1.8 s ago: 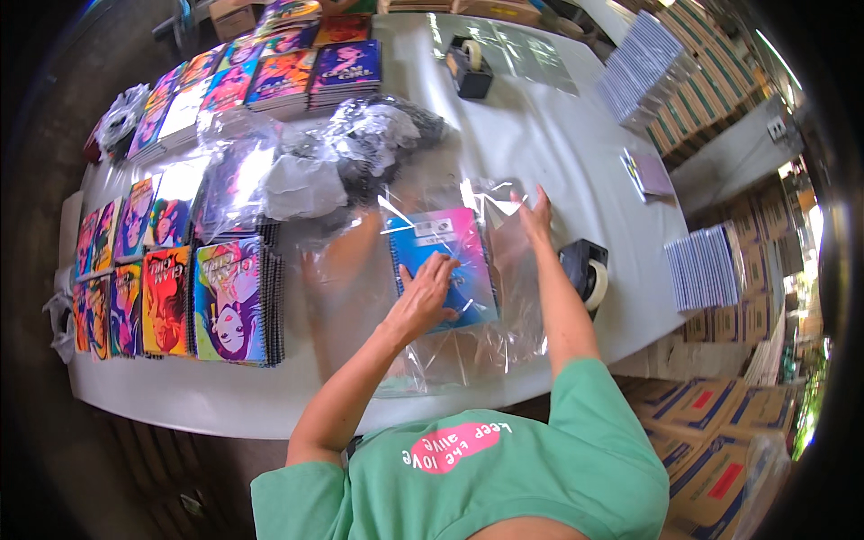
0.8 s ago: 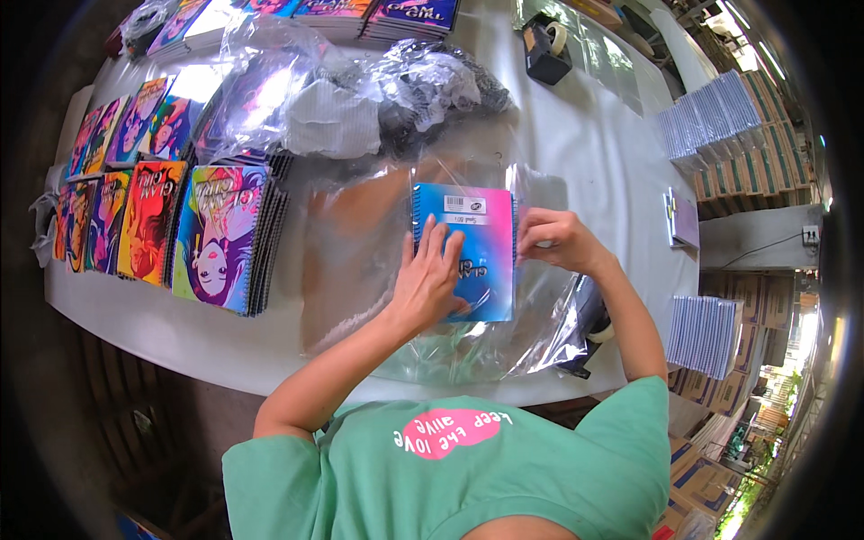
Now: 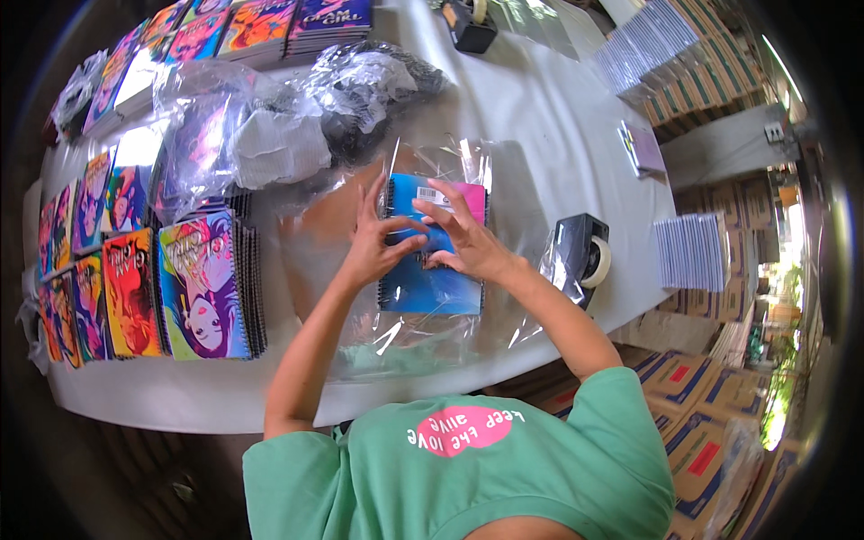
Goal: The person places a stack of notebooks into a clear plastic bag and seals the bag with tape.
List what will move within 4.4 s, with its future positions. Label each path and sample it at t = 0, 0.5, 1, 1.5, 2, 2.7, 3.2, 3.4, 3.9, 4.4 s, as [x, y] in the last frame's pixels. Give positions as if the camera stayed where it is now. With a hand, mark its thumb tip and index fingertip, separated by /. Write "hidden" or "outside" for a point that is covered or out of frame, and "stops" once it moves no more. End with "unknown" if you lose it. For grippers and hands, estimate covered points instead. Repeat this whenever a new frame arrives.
stack of spiral notebooks with blue and pink cover: [432, 246] [431, 249] [431, 248] [438, 251] [442, 259] [455, 290] [448, 284] [481, 289] [442, 283] [457, 287]
clear plastic wrapping bag: [432, 254] [433, 259] [434, 261] [439, 264] [444, 261] [457, 299] [449, 294] [481, 303] [445, 298] [462, 303]
left hand: [420, 251]/[417, 218] [417, 275]/[420, 219] [423, 278]/[413, 219] [427, 278]/[417, 214] [445, 297]/[351, 208] [459, 344]/[375, 248] [415, 329]/[391, 333] [486, 329]/[463, 338] [393, 345]/[431, 311] [409, 371]/[463, 301]
right hand: [431, 264]/[414, 207] [572, 310]/[586, 295] [579, 326]/[571, 324] [421, 251]/[436, 180] [470, 269]/[501, 208] [471, 336]/[511, 239] [481, 335]/[543, 257] [489, 327]/[543, 257] [474, 334]/[505, 279] [528, 343]/[570, 277]

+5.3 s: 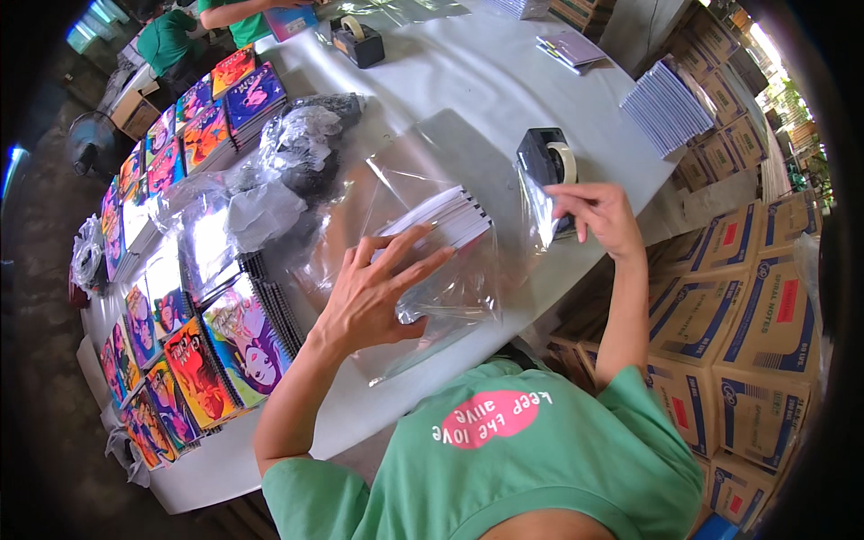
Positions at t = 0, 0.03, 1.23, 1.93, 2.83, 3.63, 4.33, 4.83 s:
stack of spiral notebooks with blue and pink cover: [432, 236] [429, 236] [429, 241] [429, 252] [432, 242] [428, 242] [429, 241] [417, 262]
clear plastic wrapping bag: [435, 250] [432, 250] [427, 236] [426, 246] [434, 245] [429, 249] [435, 245] [417, 262]
left hand: [416, 323]/[449, 253] [416, 323]/[449, 254] [407, 229]/[390, 224] [414, 248]/[396, 233] [423, 279]/[435, 275] [429, 289]/[429, 286] [424, 242]/[356, 153] [426, 311]/[336, 260]
right hand: [560, 209]/[546, 189] [539, 205]/[519, 178] [437, 217]/[422, 197] [434, 222]/[429, 212] [578, 200]/[567, 204] [436, 268]/[439, 297] [437, 303]/[405, 306] [475, 263]/[471, 185]

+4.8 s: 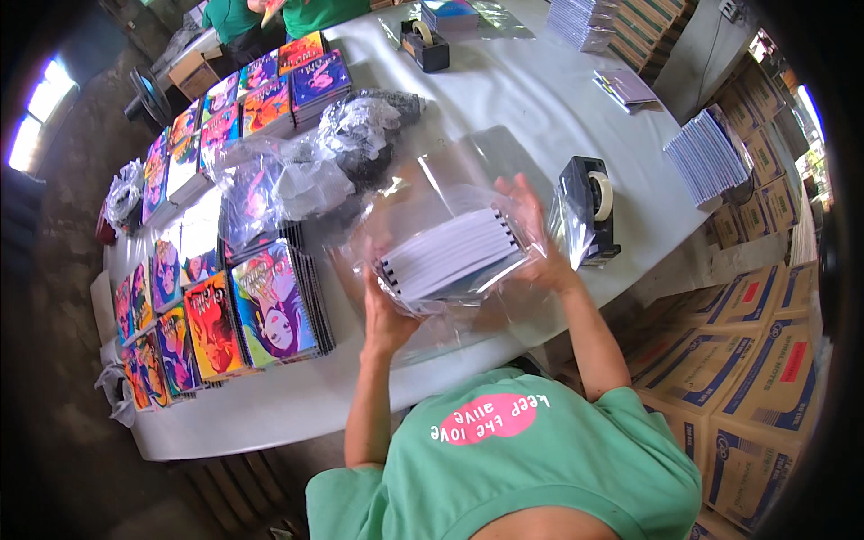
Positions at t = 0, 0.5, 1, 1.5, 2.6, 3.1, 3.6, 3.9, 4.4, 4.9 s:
left hand: [448, 306]/[373, 242] [453, 303]/[434, 304] [471, 332]/[458, 318] [468, 297]/[458, 294] [426, 325]/[454, 257] [402, 329]/[450, 265] [406, 327]/[457, 267] [415, 332]/[470, 274] [435, 344]/[485, 287] [418, 330]/[379, 280]
right hand: [503, 265]/[510, 194] [510, 266]/[466, 232] [507, 239]/[516, 231] [482, 265]/[502, 250] [517, 287]/[467, 244] [570, 127]/[565, 122] [617, 235]/[607, 241] [608, 226]/[606, 218] [503, 235]/[489, 152] [518, 265]/[498, 195]

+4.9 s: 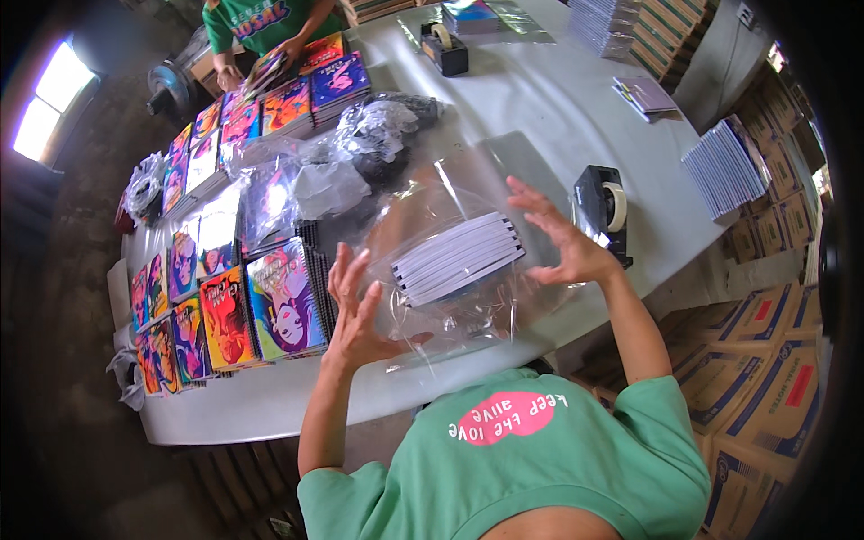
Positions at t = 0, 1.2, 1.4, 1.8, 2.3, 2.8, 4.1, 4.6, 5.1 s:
left hand: [427, 332]/[388, 283] [404, 324]/[263, 277] [428, 306]/[371, 222] [413, 314]/[358, 287] [468, 341]/[467, 327] [484, 307]/[477, 307] [408, 340]/[422, 283] [422, 333]/[465, 263] [431, 335]/[489, 275]
right hand: [529, 275]/[512, 204] [336, 258]/[331, 219] [392, 217]/[393, 211] [521, 288]/[528, 214] [504, 281]/[478, 211] [535, 280]/[593, 173] [506, 321]/[474, 319] [512, 324]/[481, 302] [477, 237]/[489, 250]

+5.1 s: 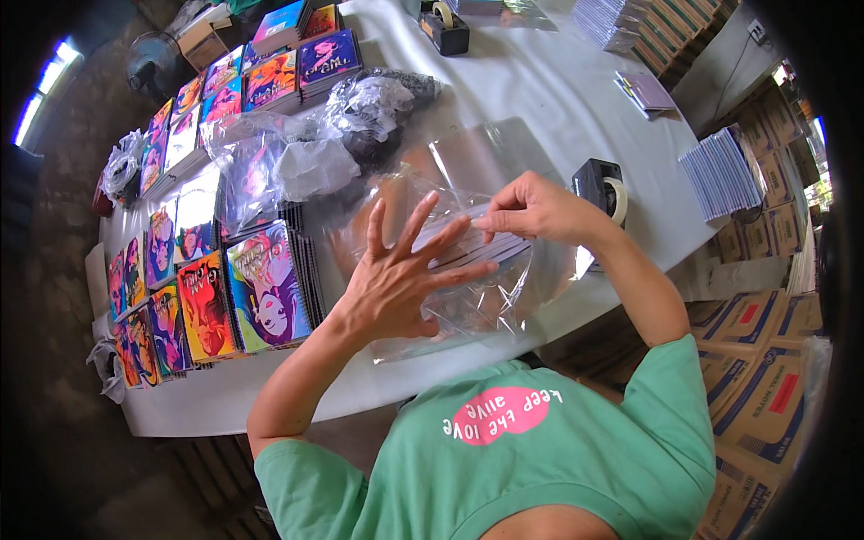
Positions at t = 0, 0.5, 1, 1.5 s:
clear plastic wrapping bag: [466, 252] [465, 254] [458, 253] [456, 233]
left hand: [425, 329]/[490, 270] [426, 326]/[488, 268] [485, 265]/[439, 220] [454, 242]/[438, 230]
right hand: [482, 230]/[493, 243] [553, 238]/[539, 200] [515, 255]/[518, 191] [469, 261]/[492, 163]

